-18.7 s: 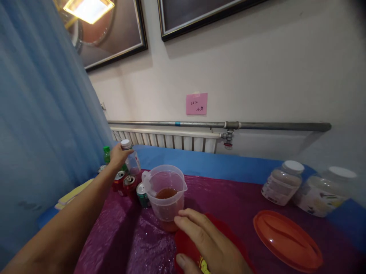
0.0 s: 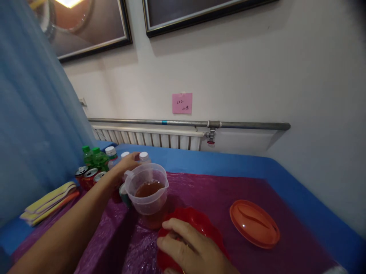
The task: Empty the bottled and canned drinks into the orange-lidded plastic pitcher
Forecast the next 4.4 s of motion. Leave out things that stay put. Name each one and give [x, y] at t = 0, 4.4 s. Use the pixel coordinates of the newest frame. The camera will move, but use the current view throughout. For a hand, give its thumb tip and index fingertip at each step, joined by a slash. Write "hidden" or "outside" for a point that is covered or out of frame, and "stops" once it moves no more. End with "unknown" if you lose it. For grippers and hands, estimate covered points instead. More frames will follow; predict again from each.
orange pitcher lid: [254, 223] [148, 180]
left hand: [146, 160]/[145, 157] [142, 175]/[148, 173]
right hand: [162, 263]/[154, 243] [233, 234]/[225, 223]

